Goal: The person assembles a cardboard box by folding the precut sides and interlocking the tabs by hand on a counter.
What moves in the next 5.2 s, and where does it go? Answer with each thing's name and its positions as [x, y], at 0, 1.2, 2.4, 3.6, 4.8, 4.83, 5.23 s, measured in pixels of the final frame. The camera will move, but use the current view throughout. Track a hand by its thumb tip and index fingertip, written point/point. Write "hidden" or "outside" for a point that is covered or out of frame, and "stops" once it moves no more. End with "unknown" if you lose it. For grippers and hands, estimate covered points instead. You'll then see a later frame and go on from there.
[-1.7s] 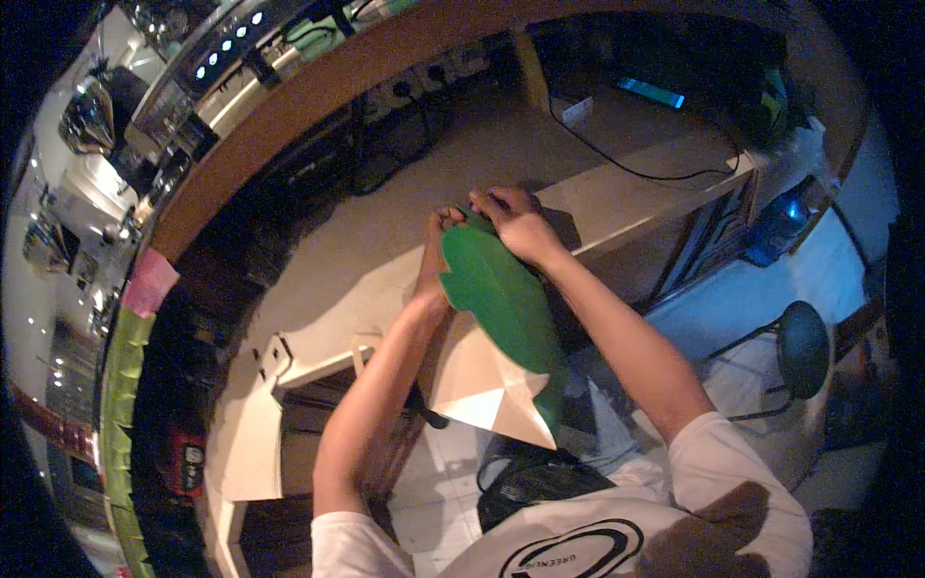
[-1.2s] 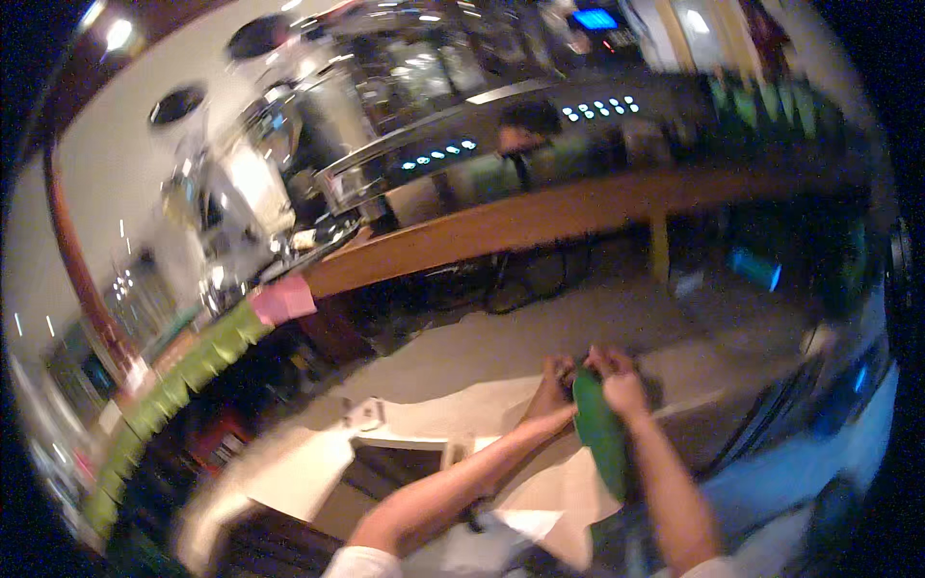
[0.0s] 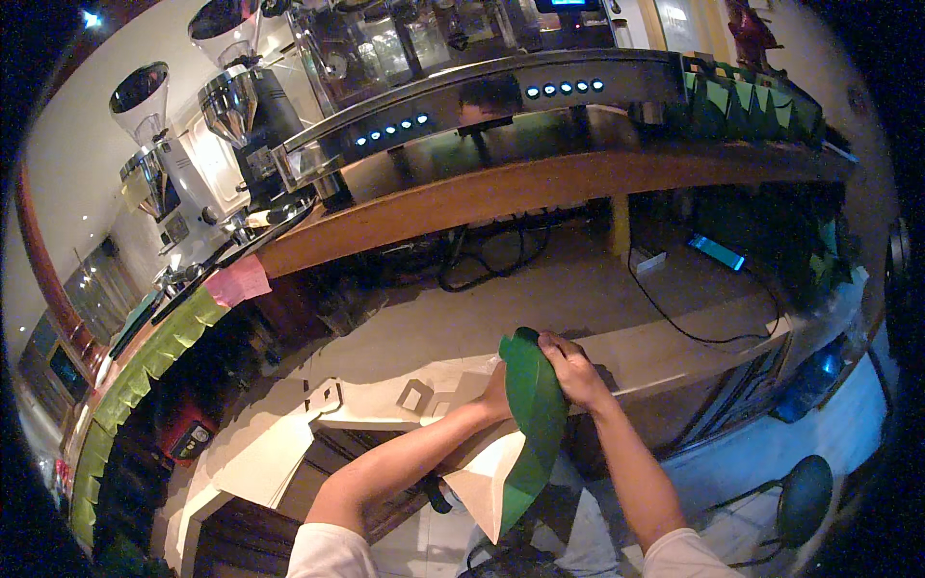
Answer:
green and brown cardboard box blank: [517, 426] [517, 427] [511, 429] [510, 422] [486, 437] [485, 438] [495, 409]
left hand: [548, 392]/[545, 382] [548, 389]/[544, 378] [541, 383]/[536, 374] [537, 384]/[535, 369] [498, 416]/[518, 385] [498, 418]/[518, 385] [514, 402]/[522, 379]
right hand: [536, 342]/[528, 342] [534, 343]/[525, 341] [533, 344]/[522, 343] [526, 338]/[519, 334] [563, 392]/[575, 386] [563, 395]/[573, 388] [567, 384]/[565, 371]

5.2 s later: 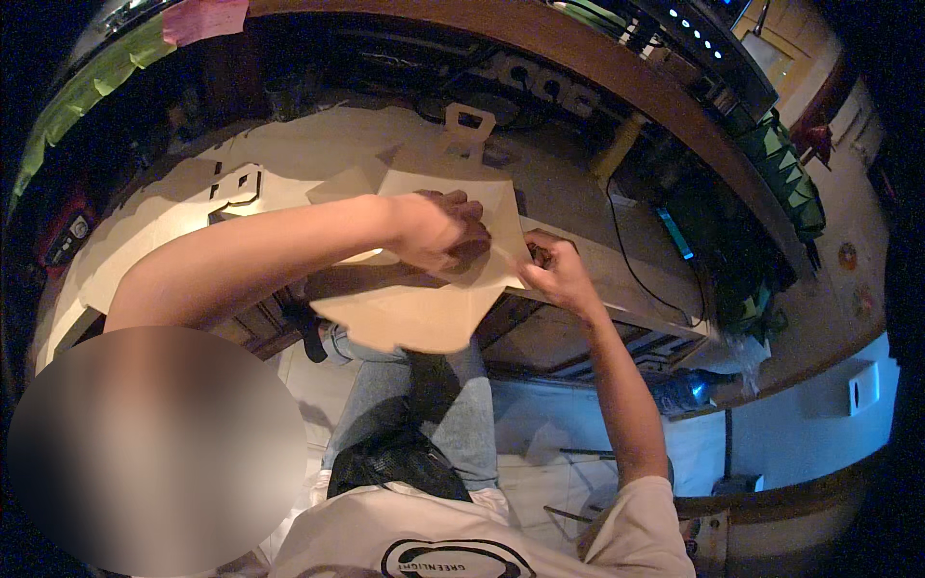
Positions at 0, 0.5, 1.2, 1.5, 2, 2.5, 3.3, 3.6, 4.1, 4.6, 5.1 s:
green and brown cardboard box blank: [431, 260] [411, 210] [455, 234] [488, 218] [451, 216] [457, 363] [529, 260] [533, 253] [525, 261] [538, 268] [468, 235]
left hand: [463, 259]/[476, 239] [465, 262]/[463, 242] [466, 280]/[469, 268] [488, 241]/[476, 238] [243, 172]/[266, 164] [330, 335]/[329, 281] [333, 451]/[390, 373] [348, 577]/[477, 562] outside/[516, 577] [372, 392]/[365, 355] [430, 321]/[392, 255]
right hand: [514, 266]/[513, 253] [496, 262]/[499, 249] [481, 315]/[480, 335] [505, 335]/[514, 320] [493, 310]/[505, 306] [563, 396]/[575, 377] [598, 318]/[585, 320] [590, 325]/[587, 320] [582, 337]/[581, 329] [591, 337]/[576, 331] [588, 369]/[598, 353]

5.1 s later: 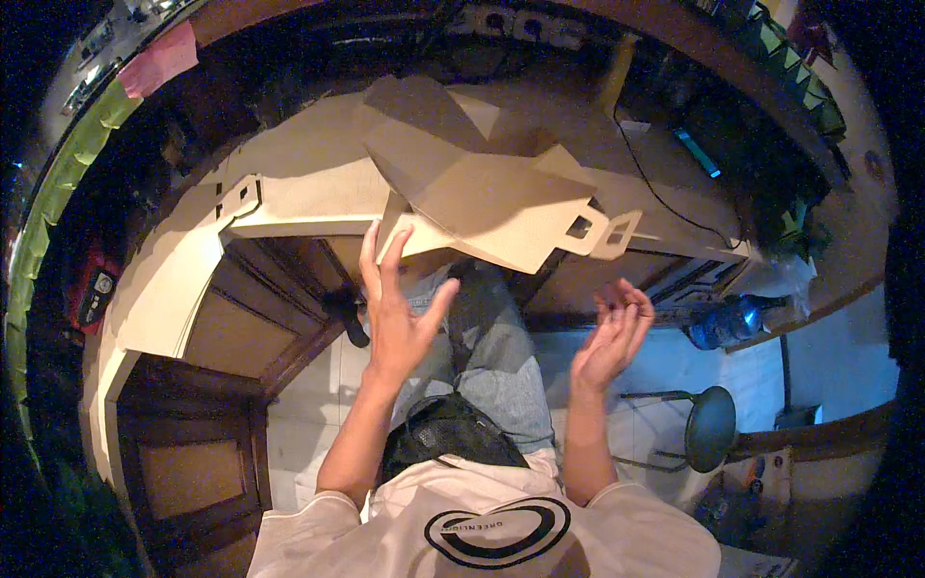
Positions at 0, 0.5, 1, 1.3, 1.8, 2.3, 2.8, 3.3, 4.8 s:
green and brown cardboard box blank: [470, 188] [476, 223] [488, 168] [470, 170] [473, 193] [460, 207] [457, 210] [459, 209] [484, 146]
left hand: [451, 284]/[394, 225] [349, 229]/[343, 226] [380, 143]/[366, 104] [350, 100]/[376, 106] [459, 166]/[469, 127] [405, 95]/[398, 68] [418, 104]/[417, 109] [412, 109]/[405, 117] [376, 85]/[394, 62]
right hand: [629, 308]/[637, 289] [583, 248]/[603, 194] [578, 190]/[641, 125] [575, 146]/[574, 116] [549, 183]/[548, 139] [515, 123]/[510, 110] [508, 117]/[505, 116] [507, 117]/[505, 119] [562, 92]/[561, 91]

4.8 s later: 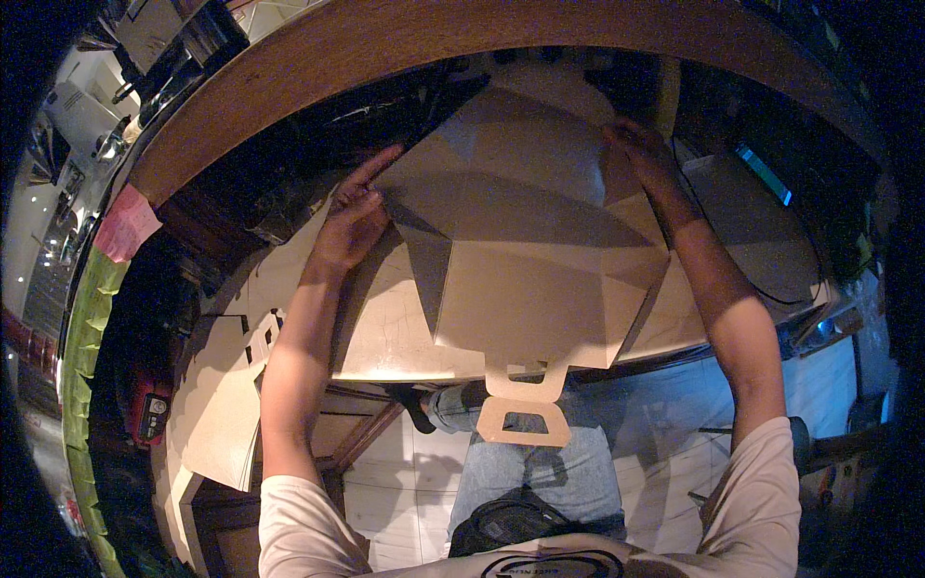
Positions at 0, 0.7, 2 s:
green and brown cardboard box blank: [528, 231] [506, 239] [483, 234]
left hand: [375, 200]/[396, 147] [360, 162]/[379, 156] [348, 167]/[361, 167]
right hand: [606, 132]/[603, 128] [606, 142]/[600, 138] [578, 155]/[579, 144]

